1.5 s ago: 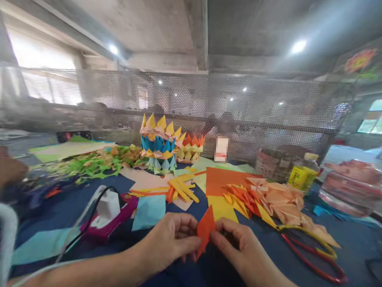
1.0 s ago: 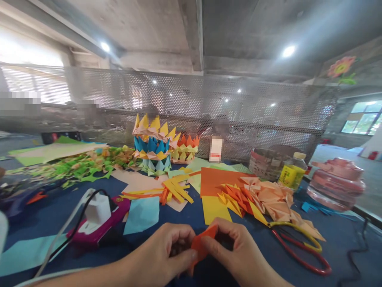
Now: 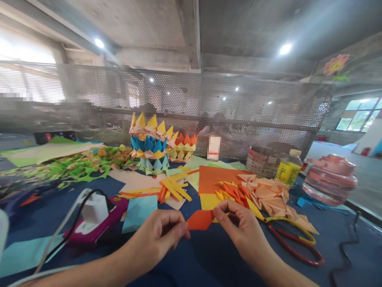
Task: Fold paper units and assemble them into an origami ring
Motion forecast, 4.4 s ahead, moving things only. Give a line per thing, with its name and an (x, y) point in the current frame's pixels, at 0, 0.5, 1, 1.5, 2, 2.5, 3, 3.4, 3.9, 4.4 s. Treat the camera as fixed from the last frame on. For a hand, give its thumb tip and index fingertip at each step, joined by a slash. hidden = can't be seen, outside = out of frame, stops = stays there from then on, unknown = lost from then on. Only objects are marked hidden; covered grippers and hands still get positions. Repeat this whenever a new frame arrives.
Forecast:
folded orange paper unit: (201, 220) (203, 217) (202, 216) (201, 225) (199, 247) (197, 230) (200, 216) (205, 200) hidden hidden
yellow paper square: (210, 203) (210, 203) (210, 203) (210, 203) (210, 203) (210, 203) (210, 203) (210, 203) (210, 203) (203, 199)
left hand: (193, 222)/(185, 241) (194, 223)/(189, 244) (190, 221)/(178, 248) (196, 223)/(189, 247) (196, 246)/(188, 271) (194, 229)/(181, 248) (188, 213)/(184, 234) (188, 207)/(183, 229) (189, 212)/(187, 235) (191, 219)/(190, 238)
right hand: (213, 208)/(215, 220) (216, 204)/(218, 216) (217, 202)/(222, 216) (214, 209)/(218, 222) (198, 249)/(201, 260) (205, 226)/(212, 237) (216, 208)/(216, 221) (223, 198)/(223, 206) (243, 185)/(243, 186) (224, 206)/(215, 208)

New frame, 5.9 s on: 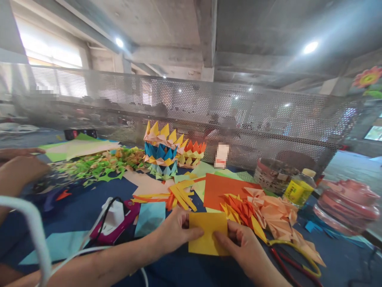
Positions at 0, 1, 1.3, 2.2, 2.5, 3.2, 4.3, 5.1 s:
yellow paper square: (208, 233) (204, 231) (203, 237) (202, 238) (202, 239) (202, 241) (202, 239) (201, 245)
left hand: (212, 233)/(212, 231) (202, 242)/(209, 228) (208, 243)/(206, 250) (207, 245)/(204, 252) (208, 245)/(204, 252) (207, 248)/(203, 252) (207, 241)/(204, 252) (201, 258)/(199, 265)
right hand: (214, 232)/(206, 232) (213, 234)/(222, 247) (212, 236)/(221, 247) (210, 232)/(215, 251) (209, 233)/(213, 251) (209, 237)/(215, 251) (209, 234)/(213, 249) (209, 242)/(213, 255)

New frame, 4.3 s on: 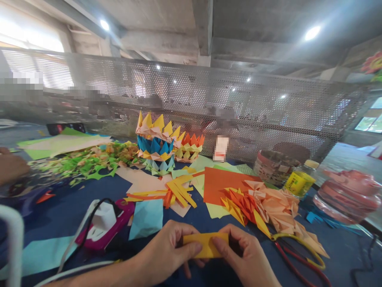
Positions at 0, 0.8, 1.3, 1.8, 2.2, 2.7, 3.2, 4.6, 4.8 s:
yellow paper square: (206, 245) (204, 250) (206, 252) (202, 243) (199, 235) (198, 232) (202, 243) (205, 240) (207, 237)
left hand: (211, 244)/(207, 253) (204, 260)/(202, 267) (203, 263)/(201, 270) (199, 252)/(197, 257) (198, 244)/(193, 249) (196, 239)/(192, 247) (200, 255)/(198, 258) (197, 253)/(198, 261) (197, 250)/(198, 257)
right hand: (213, 235)/(217, 250) (212, 243)/(216, 256) (206, 262)/(213, 270) (212, 254)/(213, 260) (215, 244)/(222, 254) (219, 244)/(222, 251) (208, 256)/(208, 259) (212, 246)/(214, 256) (212, 243)/(215, 254)

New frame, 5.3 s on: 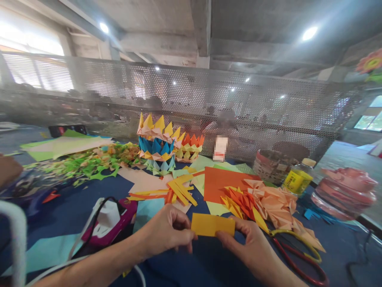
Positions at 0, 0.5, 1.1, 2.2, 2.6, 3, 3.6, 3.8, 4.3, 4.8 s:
yellow paper square: (213, 226) (213, 224) (212, 225) (207, 238) (209, 235) (205, 236) (204, 241) (203, 242) (204, 239) (202, 238)
left hand: (193, 235)/(194, 243) (197, 211)/(198, 218) (199, 212)/(201, 217) (204, 229)/(201, 227) (199, 231)/(203, 224) (195, 245)/(208, 226) (188, 241)/(202, 210) (187, 248)/(207, 250) (186, 263)/(200, 276) (183, 265)/(203, 276)
right hand: (217, 230)/(219, 237) (217, 228)/(221, 237) (217, 227)/(219, 234) (213, 234)/(219, 241) (214, 234)/(219, 242) (216, 238)/(214, 214) (214, 246)/(209, 257) (215, 246)/(213, 260) (212, 260)/(214, 263) (207, 251)/(213, 254)

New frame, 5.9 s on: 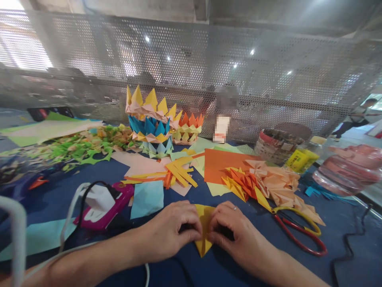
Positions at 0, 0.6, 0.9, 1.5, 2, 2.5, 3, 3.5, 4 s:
left hand: (201, 233)/(200, 239) (198, 231)/(198, 237) (198, 231)/(197, 238) (198, 235)/(199, 243) (201, 257)/(211, 253) (200, 261)/(210, 255) (195, 260)/(208, 252) (199, 260)/(206, 258) (199, 261)/(205, 258)
right hand: (209, 233)/(214, 235) (209, 231)/(213, 235) (209, 233)/(213, 236) (208, 232)/(212, 235) (208, 233)/(213, 235) (210, 232)/(214, 236) (210, 232)/(215, 235) (210, 231)/(214, 234) (217, 233)/(214, 224)

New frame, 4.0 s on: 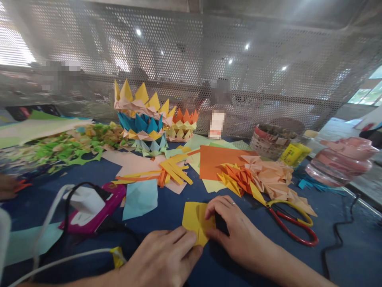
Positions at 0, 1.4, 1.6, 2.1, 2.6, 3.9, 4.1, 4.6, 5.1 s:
left hand: (193, 259)/(200, 254) (192, 233)/(191, 233) (190, 231)/(191, 233) (195, 232)/(193, 232) (196, 246)/(194, 250) (192, 235)/(191, 227) (194, 237)/(191, 230) (188, 232)/(194, 236) (186, 226)/(204, 232)
right hand: (212, 229)/(209, 221) (203, 243)/(206, 239) (204, 242)/(206, 238) (204, 242)/(206, 241) (213, 252)/(200, 263) (218, 226)/(203, 230) (225, 202)/(209, 198) (208, 234)/(201, 235) (215, 224)/(212, 230)

